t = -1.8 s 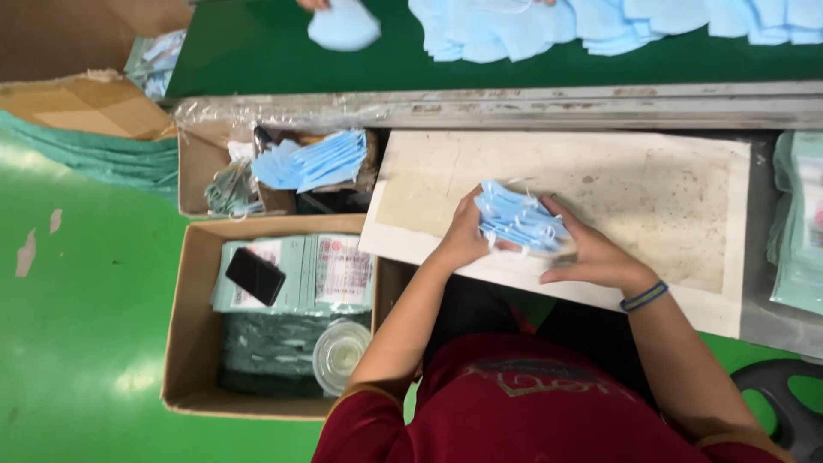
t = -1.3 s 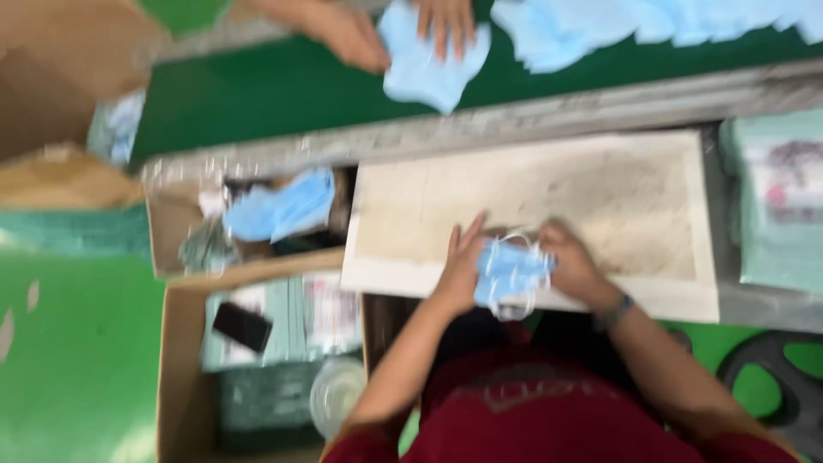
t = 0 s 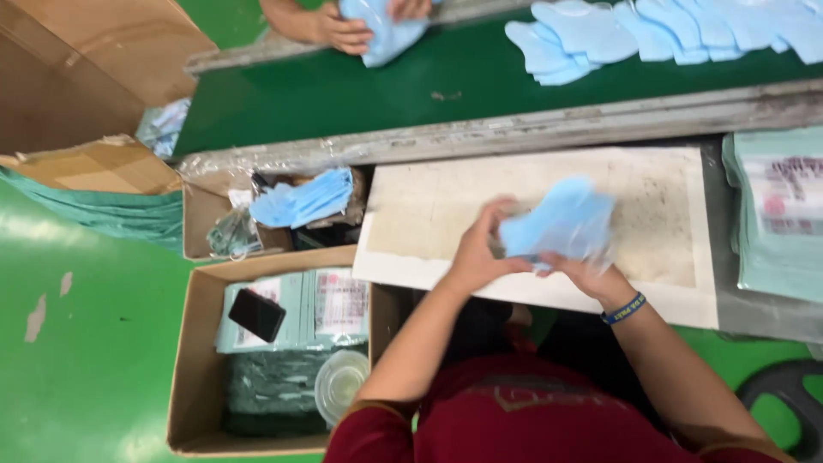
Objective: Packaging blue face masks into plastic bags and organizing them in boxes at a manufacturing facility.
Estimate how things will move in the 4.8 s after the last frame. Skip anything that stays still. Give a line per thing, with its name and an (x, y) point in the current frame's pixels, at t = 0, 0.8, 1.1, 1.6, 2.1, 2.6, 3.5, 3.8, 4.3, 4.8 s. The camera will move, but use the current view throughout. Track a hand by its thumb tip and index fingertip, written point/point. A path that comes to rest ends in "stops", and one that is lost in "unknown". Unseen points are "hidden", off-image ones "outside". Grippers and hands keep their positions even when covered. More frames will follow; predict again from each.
stack of blue face masks: (559, 225) (514, 281) (490, 309) (584, 268) (435, 242) (206, 163) (541, 310) (512, 260) (523, 220) (570, 318)
bundle of green printed plastic bags: (784, 208) (767, 195) (610, 205) (547, 216) (543, 286) (576, 209) (558, 206) stops
green and clear plastic bag: hidden hidden hidden hidden hidden hidden (576, 209) (557, 223) (567, 203) (569, 314)
left hand: (533, 265)/(515, 210) (500, 291)/(500, 278) (473, 306)/(483, 289) (562, 278)/(568, 254) (413, 247)/(410, 225) (209, 175)/(203, 166) (527, 308)/(542, 283) (502, 256)/(506, 240) (521, 242)/(530, 228) (542, 312)/(538, 294)
right hand: (540, 251)/(540, 227) (783, 198)/outside (645, 212)/(653, 212) (564, 227)/(573, 203) (571, 261)/(558, 231) (613, 223)/(618, 203) (562, 231)/(547, 221) (554, 237)/(543, 225) (519, 267)/(514, 225) (568, 296)/(561, 284)

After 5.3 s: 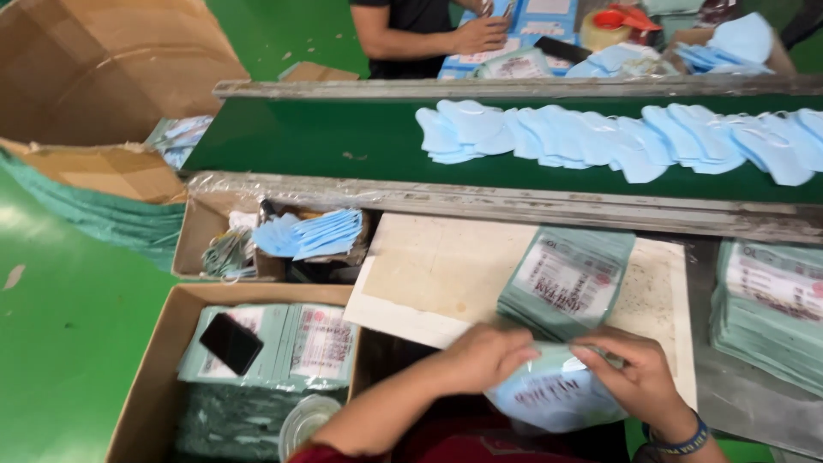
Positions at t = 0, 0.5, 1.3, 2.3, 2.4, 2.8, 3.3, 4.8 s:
stack of blue face masks: (556, 392) (224, 86) hidden hidden hidden hidden hidden hidden
green and clear plastic bag: (556, 388) (225, 94) hidden hidden hidden hidden hidden hidden
stack of blue face masks: (463, 131) (463, 131) (460, 157) (446, 301) (453, 317) (461, 302) (453, 324) (525, 306)
green and clear plastic bag: (570, 275) (570, 275) (570, 275) (570, 275) (570, 275) (570, 275) (567, 293) (567, 307)
left hand: (536, 359)/(525, 354) (280, 162)/(292, 173) (460, 177)/(435, 145) (461, 335)/(444, 291) (459, 332)/(445, 293) (440, 347)/(430, 277) (451, 341)/(455, 319) (524, 311)/(526, 306)
right hand: (583, 351)/(576, 344) (526, 225)/(524, 209) (507, 181)/(516, 159) (462, 327)/(454, 288) (465, 332)/(454, 287) (465, 329)/(460, 314) (550, 338)/(550, 329) (525, 321)/(534, 285)

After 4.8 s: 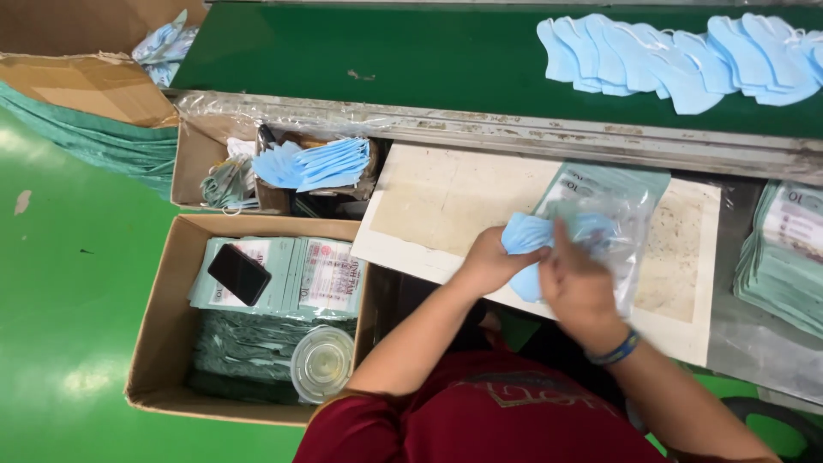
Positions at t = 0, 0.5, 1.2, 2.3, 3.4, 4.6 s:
stack of blue face masks: (547, 244) (561, 306) (569, 324) (134, 14) hidden hidden
green and clear plastic bag: (594, 244) (590, 312) (571, 318) (131, 5) hidden hidden
stack of blue face masks: (602, 55) (602, 55) (602, 55) (602, 55) (444, 169) (409, 211)
left hand: (543, 248)/(544, 242) (543, 300)/(557, 305) (553, 298)/(547, 261) (389, 71)/(362, 61) (428, 187)/(426, 172) (397, 229)/(398, 215)
right hand: (543, 258)/(556, 220) (550, 321)/(550, 269) (563, 288)/(561, 280) (507, 77)/(521, 56) (464, 204)/(486, 155) (471, 203)/(477, 183)

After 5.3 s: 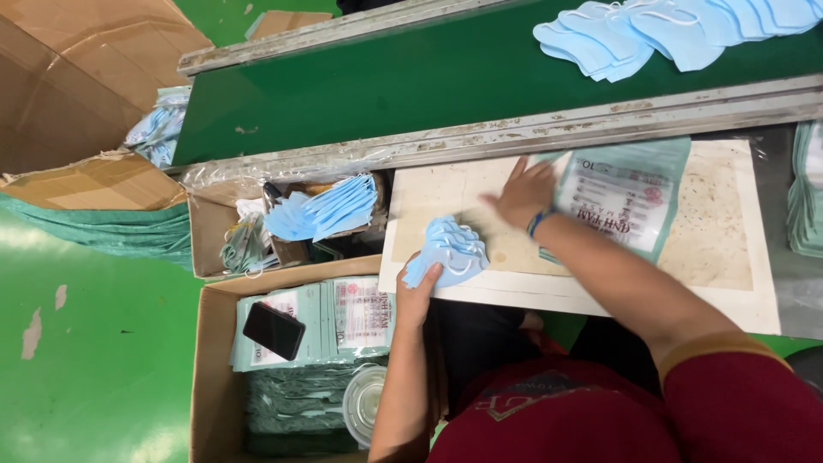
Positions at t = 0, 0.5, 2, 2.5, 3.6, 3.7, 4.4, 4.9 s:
stack of blue face masks: (446, 252) (446, 280) (467, 280) (465, 283) (514, 268) (538, 270) (524, 261) (458, 253)
green and clear plastic bag: (547, 163) (516, 183) (541, 225) (566, 199) (589, 197) (587, 219) (633, 222) (614, 186)
left hand: (438, 265)/(434, 251) (425, 284)/(424, 263) (465, 275)/(459, 254) (452, 292)/(443, 250) (483, 274)/(486, 240) (508, 273)/(512, 243) (514, 264)/(510, 243) (457, 263)/(466, 232)
right hand: (481, 198)/(518, 162) (534, 200)/(522, 192) (485, 277)/(474, 248) (564, 217)/(548, 198) (599, 220)/(582, 202) (594, 234)/(574, 214) (551, 250)/(546, 216) (625, 204)/(610, 183)

